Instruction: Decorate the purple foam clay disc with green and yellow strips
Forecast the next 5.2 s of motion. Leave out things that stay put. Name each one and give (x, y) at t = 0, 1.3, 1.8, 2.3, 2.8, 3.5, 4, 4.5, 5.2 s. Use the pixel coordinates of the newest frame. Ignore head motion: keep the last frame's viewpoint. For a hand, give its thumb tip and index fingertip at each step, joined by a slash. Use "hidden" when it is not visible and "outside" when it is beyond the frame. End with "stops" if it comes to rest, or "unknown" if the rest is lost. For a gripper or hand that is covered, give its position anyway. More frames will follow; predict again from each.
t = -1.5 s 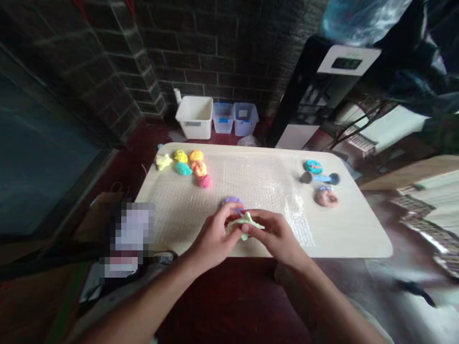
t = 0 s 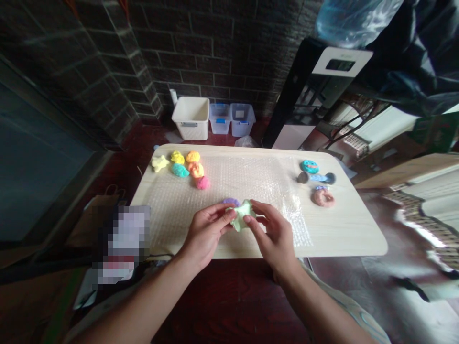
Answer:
light green foam clay lump: (242, 214) (246, 220) (250, 213) (249, 213) (250, 220) (242, 225) (243, 216) (243, 225) (243, 226)
left hand: (239, 212)/(236, 205) (243, 221)/(236, 219) (243, 223)/(243, 218) (243, 223)/(251, 225) (249, 230)/(243, 206) (246, 224)/(246, 226) (251, 222)/(245, 213) (251, 228)/(244, 226) (241, 216)/(242, 223)
right hand: (245, 219)/(249, 204) (243, 231)/(238, 221) (246, 218)/(242, 214) (240, 225)/(235, 216) (257, 212)/(252, 214) (241, 237)/(242, 224) (245, 220)/(244, 214) (247, 217)/(241, 230) (237, 242)/(241, 231)

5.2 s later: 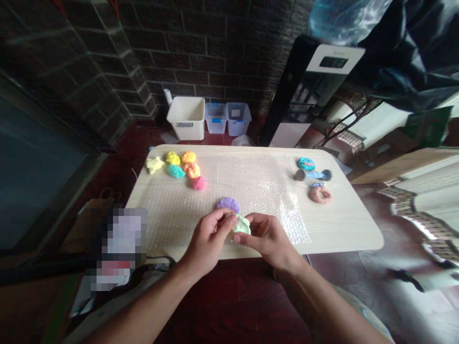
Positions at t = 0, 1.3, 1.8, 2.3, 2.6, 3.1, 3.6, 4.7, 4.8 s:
light green foam clay lump: (241, 226) (230, 231) (234, 225) (238, 214) (241, 214) (237, 211) (239, 222) (244, 216) (248, 216)
left hand: (238, 215)/(239, 223) (221, 202)/(221, 227) (229, 206)/(233, 230) (245, 221)/(242, 217) (246, 224)/(244, 222) (238, 216)/(241, 216) (241, 226)/(240, 214) (237, 224)/(245, 216) (238, 228)/(250, 220)
right hand: (234, 243)/(239, 231) (225, 249)/(226, 246) (235, 230)/(233, 235) (243, 219)/(239, 222) (240, 228)/(240, 230) (238, 229)/(239, 206) (240, 232)/(232, 224) (246, 221)/(239, 212) (245, 222)/(239, 211)

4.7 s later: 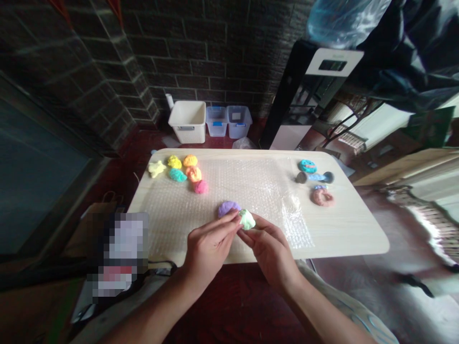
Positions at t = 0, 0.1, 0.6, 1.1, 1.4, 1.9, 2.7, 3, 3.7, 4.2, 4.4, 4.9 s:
light green foam clay lump: (246, 220) (249, 220) (250, 223) (244, 227) (246, 229) (246, 219) (243, 231) (241, 225) (238, 235) (245, 232) (247, 245) (239, 238)
left hand: (238, 229)/(247, 220) (240, 232)/(252, 224) (240, 229)/(240, 211) (240, 228)/(243, 219) (240, 227)/(242, 229) (236, 218)/(231, 211) (233, 229)/(237, 240) (243, 230)/(241, 217) (240, 224)/(235, 214) (253, 236)/(251, 235) (255, 243)/(252, 242) (236, 220)/(241, 231)
right hand: (248, 225)/(241, 216) (247, 227)/(241, 215) (240, 232)/(237, 225) (242, 234)/(240, 225) (243, 233)/(242, 239) (245, 225)/(245, 220) (236, 241)/(236, 228) (248, 228)/(246, 214) (238, 238)/(241, 245) (244, 230)/(241, 226) (247, 225)/(253, 243) (240, 230)/(245, 251)

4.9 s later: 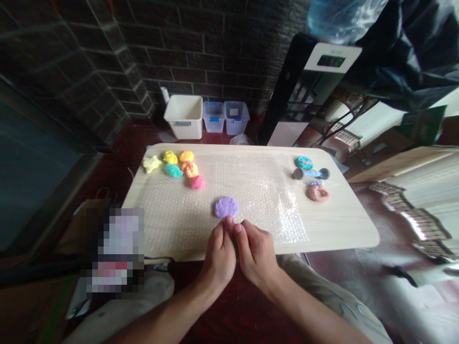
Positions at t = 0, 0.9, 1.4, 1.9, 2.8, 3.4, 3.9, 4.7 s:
light green foam clay lump: (236, 233) (221, 221) (222, 227) (220, 232) (226, 224) (229, 215) (229, 219) (229, 225)
left hand: (233, 216)/(238, 227) (217, 200)/(215, 217) (218, 200)/(213, 224) (216, 201)/(216, 219) (219, 203)/(224, 212) (232, 219)/(230, 198) (232, 223)/(225, 221) (234, 226)/(228, 219)
right hand: (237, 226)/(242, 246) (213, 236)/(221, 242) (205, 247)/(214, 235) (214, 237)/(219, 253) (224, 222)/(223, 226) (228, 226)/(228, 213) (231, 234)/(235, 219) (243, 237)/(237, 228)

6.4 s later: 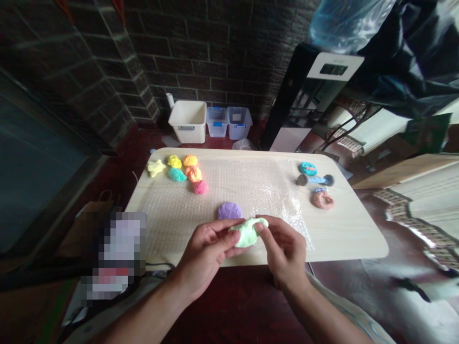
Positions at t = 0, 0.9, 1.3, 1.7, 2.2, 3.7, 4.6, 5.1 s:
light green foam clay lump: (248, 232) (245, 237) (243, 242) (244, 240) (239, 240) (231, 262) (233, 255) (187, 209)
left hand: (244, 231)/(248, 221) (249, 249)/(247, 220) (238, 245)/(249, 225) (247, 234)/(252, 233) (244, 237)/(245, 233) (246, 245)/(238, 251) (239, 234)/(234, 240) (196, 205)/(195, 203)
right hand: (258, 226)/(254, 222) (261, 235)/(249, 223) (246, 242)/(242, 230) (253, 240)/(248, 236) (251, 237)/(253, 237) (252, 262)/(235, 256) (252, 256)/(249, 260) (262, 233)/(256, 235)

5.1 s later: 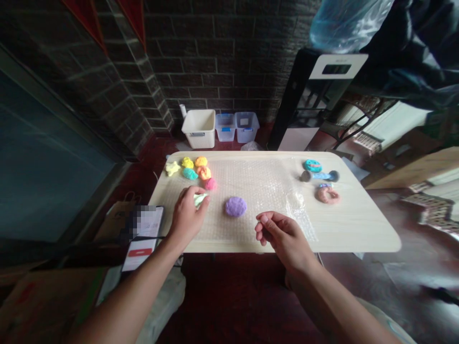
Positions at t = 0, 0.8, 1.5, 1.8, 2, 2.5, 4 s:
light green foam clay lump: (199, 200) (191, 224) (191, 224) (191, 224) (196, 215) (214, 208) (216, 213)
left hand: (206, 197)/(205, 196) (238, 201)/(247, 205) (197, 191)/(205, 198) (158, 188)/(164, 201) (177, 189)/(177, 199) (214, 196)/(220, 210) (221, 198)/(218, 214)
right hand: (260, 216)/(256, 220) (245, 220)/(239, 219) (251, 204)/(245, 193) (199, 231)/(195, 212) (195, 217)/(199, 218) (214, 211)/(218, 214) (225, 210)/(223, 207)

